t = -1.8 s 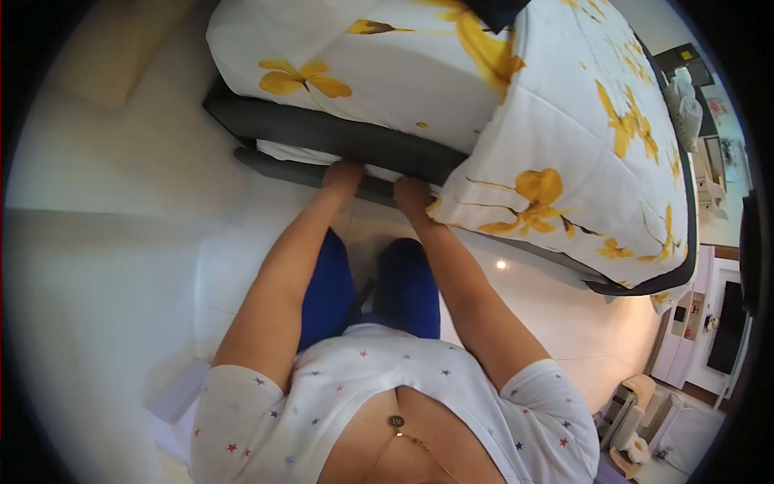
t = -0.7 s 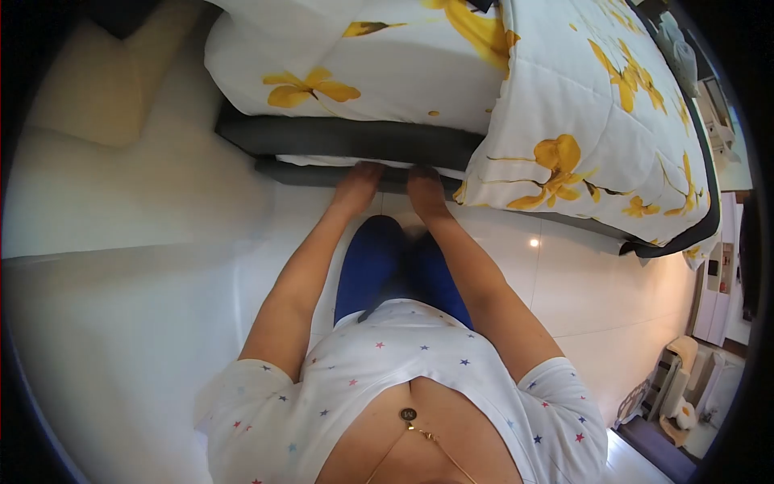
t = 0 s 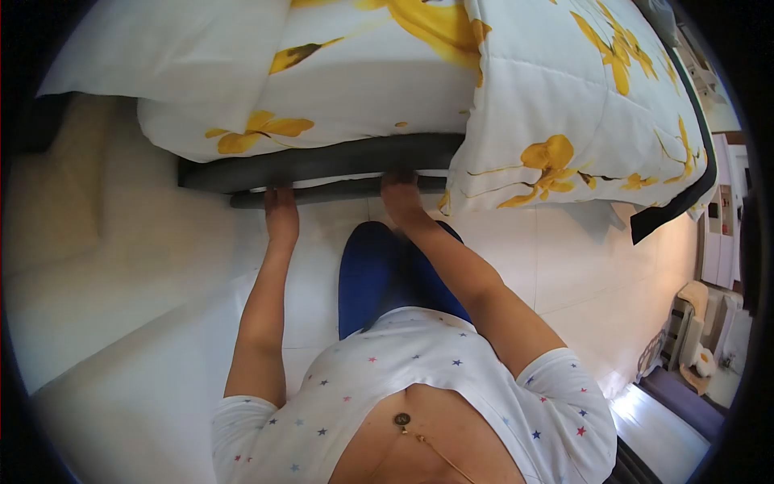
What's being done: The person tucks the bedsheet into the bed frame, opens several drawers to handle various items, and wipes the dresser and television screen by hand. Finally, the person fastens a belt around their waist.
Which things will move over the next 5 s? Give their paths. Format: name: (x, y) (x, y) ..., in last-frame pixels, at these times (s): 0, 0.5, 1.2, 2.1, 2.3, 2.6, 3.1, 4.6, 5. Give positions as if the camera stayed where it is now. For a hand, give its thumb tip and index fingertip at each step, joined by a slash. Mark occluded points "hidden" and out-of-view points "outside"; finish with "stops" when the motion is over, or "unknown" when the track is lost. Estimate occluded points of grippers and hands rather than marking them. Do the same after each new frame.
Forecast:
dark grey trundle bed with white sheet: (357, 188) (351, 189) (436, 194) (505, 192) (509, 192) (511, 192) (543, 186) (503, 190) (495, 186)
left hand: (287, 199)/(288, 181) (309, 201)/(309, 187) (317, 198)/(310, 185) (507, 204)/(521, 179) (509, 202)/(522, 180) (516, 205)/(528, 183) (518, 196)/(526, 178) (460, 202)/(475, 186) (433, 179)/(454, 168)
right hand: (390, 185)/(392, 176) (395, 189)/(395, 175) (495, 190)/(500, 174) (531, 191)/(541, 175) (541, 191)/(551, 180) (538, 191)/(551, 177) (534, 187)/(543, 173) (563, 180)/(567, 194) (562, 173)/(567, 187)

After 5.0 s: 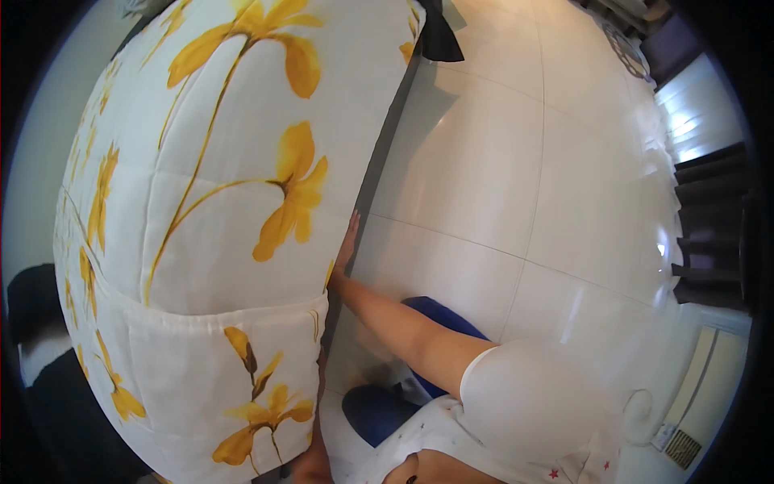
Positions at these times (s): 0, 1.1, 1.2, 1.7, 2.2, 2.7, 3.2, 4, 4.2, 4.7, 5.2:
dark grey trundle bed with white sheet: (335, 302) (356, 127) (352, 130) (354, 122) (348, 140) (333, 171) (372, 104) (378, 144) stops
left hand: (310, 365)/(305, 344) (402, 101)/(399, 77) (404, 99)/(399, 76) (423, 76)/(425, 51) (425, 77)/(418, 61) (427, 78)/(418, 67) (428, 78)/(418, 65) (531, 148)/(531, 124) (546, 110)/(543, 85) (340, 20)/outside (348, 40)/outside
right hand: (328, 225)/(354, 210) (508, 167)/(524, 161) (508, 169)/(523, 162) (508, 168)/(524, 161) (506, 170)/(522, 163) (507, 168)/(523, 161) (508, 170)/(525, 163) (569, 241)/(562, 240) (575, 227)/(562, 222) (580, 230)/(568, 228) (569, 203)/(560, 207)

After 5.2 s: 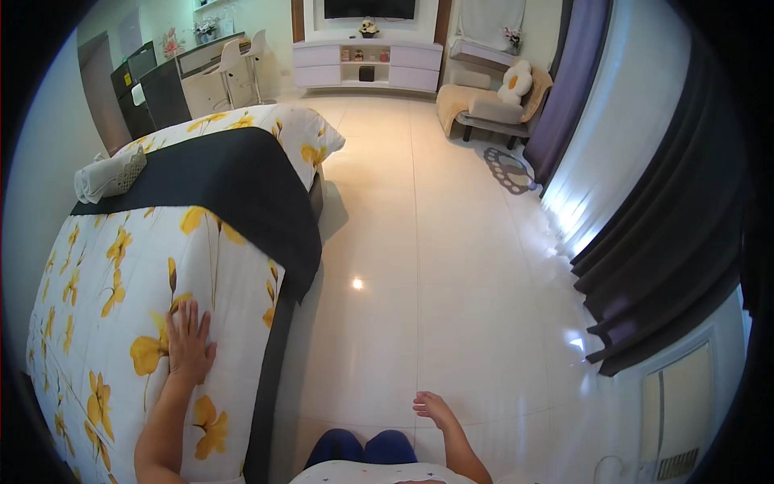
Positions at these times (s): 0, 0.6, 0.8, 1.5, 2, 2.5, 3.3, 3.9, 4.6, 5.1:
left hand: (213, 343)/(205, 312) (234, 366)/(238, 347) (247, 363)/(249, 346) (372, 71)/(376, 75) (378, 46)/(377, 52) (345, 49)/(343, 56) (397, 33)/(397, 38) (383, 31)/(384, 39) (397, 36)/(393, 44) (391, 55)/(388, 56)
right hand: (418, 394)/(416, 396) (422, 335)/(421, 337) (386, 323)/(390, 325) (416, 75)/(423, 91) (510, 52)/(509, 66) (411, 23)/(408, 31) (454, 36)/(452, 39) (438, 29)/(436, 33) (439, 38)/(440, 44) (437, 47)/(439, 52)

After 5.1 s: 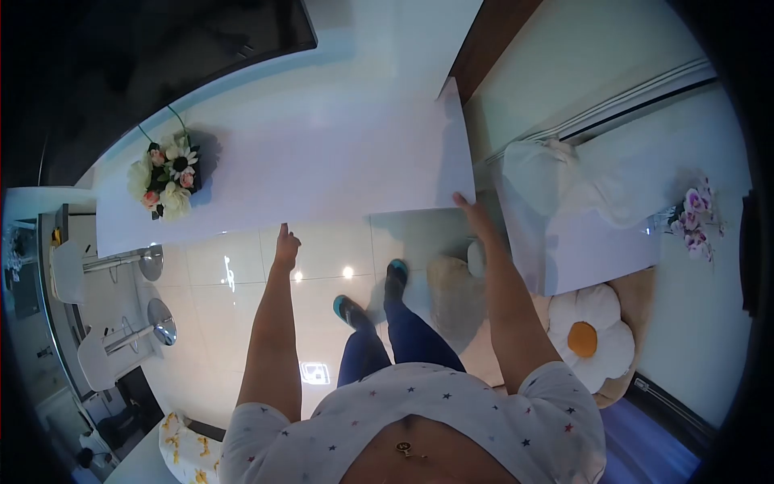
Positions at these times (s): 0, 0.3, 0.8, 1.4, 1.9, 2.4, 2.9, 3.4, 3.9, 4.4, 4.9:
white drawer with boxes and tools: (375, 213) (378, 213) (378, 230) (379, 248) (379, 258) (379, 266) stops
black game controller box: hidden hidden (344, 234) (344, 234) (344, 234) (344, 234) (354, 273) stops
left hand: (293, 239)/(284, 220) (292, 234)/(279, 213) (289, 261)/(278, 246) (295, 278)/(294, 279) (298, 299)/(299, 300) (301, 313)/(303, 310) (342, 289)/(340, 266) (330, 278)/(334, 261) (327, 281)/(334, 260) (349, 298)/(340, 273) (345, 295)/(338, 274)
right hand: (454, 197)/(458, 194) (472, 188)/(470, 191) (489, 218)/(469, 223) (467, 265)/(468, 269) (462, 289)/(471, 286) (461, 300)/(471, 299) (416, 274)/(421, 266) (444, 275)/(449, 272) (415, 275)/(420, 276) (423, 271)/(431, 263) (421, 262)/(425, 265)

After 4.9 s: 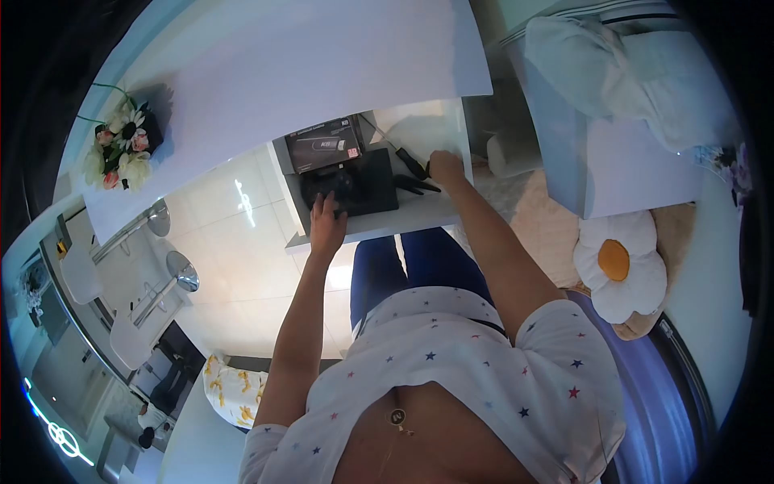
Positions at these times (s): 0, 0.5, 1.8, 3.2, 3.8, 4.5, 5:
white drawer with boxes and tools: (377, 175) (377, 175) (377, 175) (373, 163) (362, 119) (347, 102) (347, 102)
black-handled screwdriver: (405, 159) (405, 159) (417, 146) (423, 158) hidden hidden hidden
left hand: (342, 215)/(330, 192) (341, 224)/(331, 206) (322, 233)/(319, 221) (302, 220)/(283, 204) (278, 245)/(272, 229) (205, 175)/(189, 161) (200, 174)/(194, 167)
right hand: (431, 163)/(436, 167) (370, 208)/(376, 200) (433, 156)/(435, 152) (422, 201)/(427, 191) (407, 130)/(413, 133) (295, 141)/(346, 125) (320, 127)/(336, 120)

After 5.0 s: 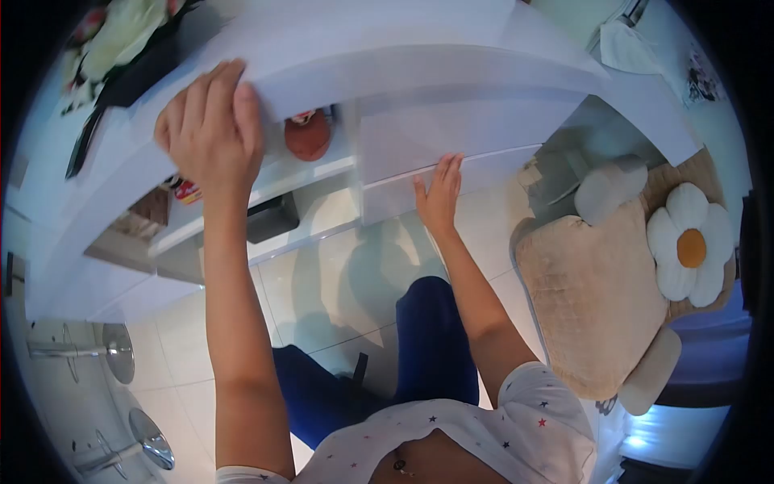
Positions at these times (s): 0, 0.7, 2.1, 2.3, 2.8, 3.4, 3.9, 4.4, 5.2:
white drawer with cable baskets: (447, 181) (459, 189) (476, 220) (476, 220) (476, 220) (474, 219) (474, 219) (472, 222) (484, 225)
left hand: (246, 85)/(241, 64) (245, 89)/(241, 65) (245, 87)/(242, 65) (243, 90)/(241, 67) (243, 84)/(239, 66) (243, 86)/(240, 68) (239, 88)/(240, 69) (227, 87)/(224, 71) (241, 90)/(242, 69)
right hand: (416, 176)/(451, 152) (424, 200)/(427, 171) (405, 247)/(412, 225) (412, 237)/(426, 213) (403, 216)/(409, 197) (414, 256)/(417, 242) (421, 266)/(420, 264) (423, 272)/(422, 267) (430, 280)/(437, 259)

